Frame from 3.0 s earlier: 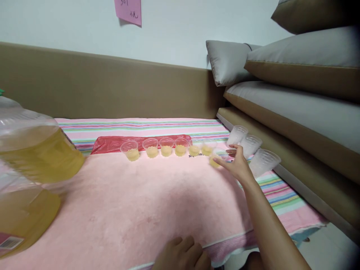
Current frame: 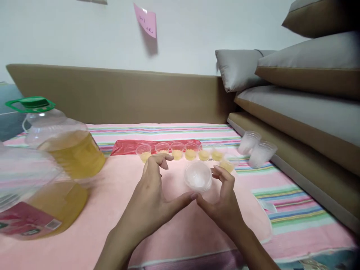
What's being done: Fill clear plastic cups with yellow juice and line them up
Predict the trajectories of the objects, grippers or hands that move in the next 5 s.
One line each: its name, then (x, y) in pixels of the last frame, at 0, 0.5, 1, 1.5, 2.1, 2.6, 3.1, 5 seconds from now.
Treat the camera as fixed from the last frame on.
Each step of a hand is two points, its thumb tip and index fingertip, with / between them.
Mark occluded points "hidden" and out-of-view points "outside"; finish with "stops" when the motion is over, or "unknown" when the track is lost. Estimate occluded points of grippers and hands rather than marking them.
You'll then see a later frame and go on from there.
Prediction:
stack of clear plastic cups: (198, 178) (187, 178) (189, 179) (187, 179) (189, 180) (199, 176) (279, 169) (279, 175)
single empty clear plastic cup: hidden hidden hidden (189, 176) (185, 176) (165, 165) (167, 192) (165, 198)
left hand: (189, 191)/(171, 162) (187, 189)/(168, 171) (192, 188)/(170, 176) (190, 188)/(171, 176) (186, 184)/(165, 176) (165, 176)/(135, 173) (169, 196)/(155, 183) (142, 183)/(146, 181)
right hand: (199, 190)/(216, 168) (190, 190)/(207, 169) (194, 187)/(206, 171) (192, 188)/(204, 172) (190, 189)/(202, 172) (197, 184)/(213, 167) (255, 172)/(299, 170) (277, 172)/(322, 177)

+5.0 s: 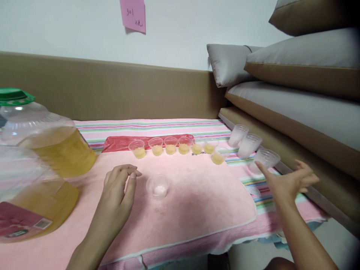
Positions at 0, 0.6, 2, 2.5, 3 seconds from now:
left hand: (136, 176)/(140, 175) (153, 195)/(144, 175) (129, 175)/(129, 185) unknown
right hand: (261, 161)/(298, 163) (185, 186)/(184, 179) (181, 217)/(171, 209) outside outside

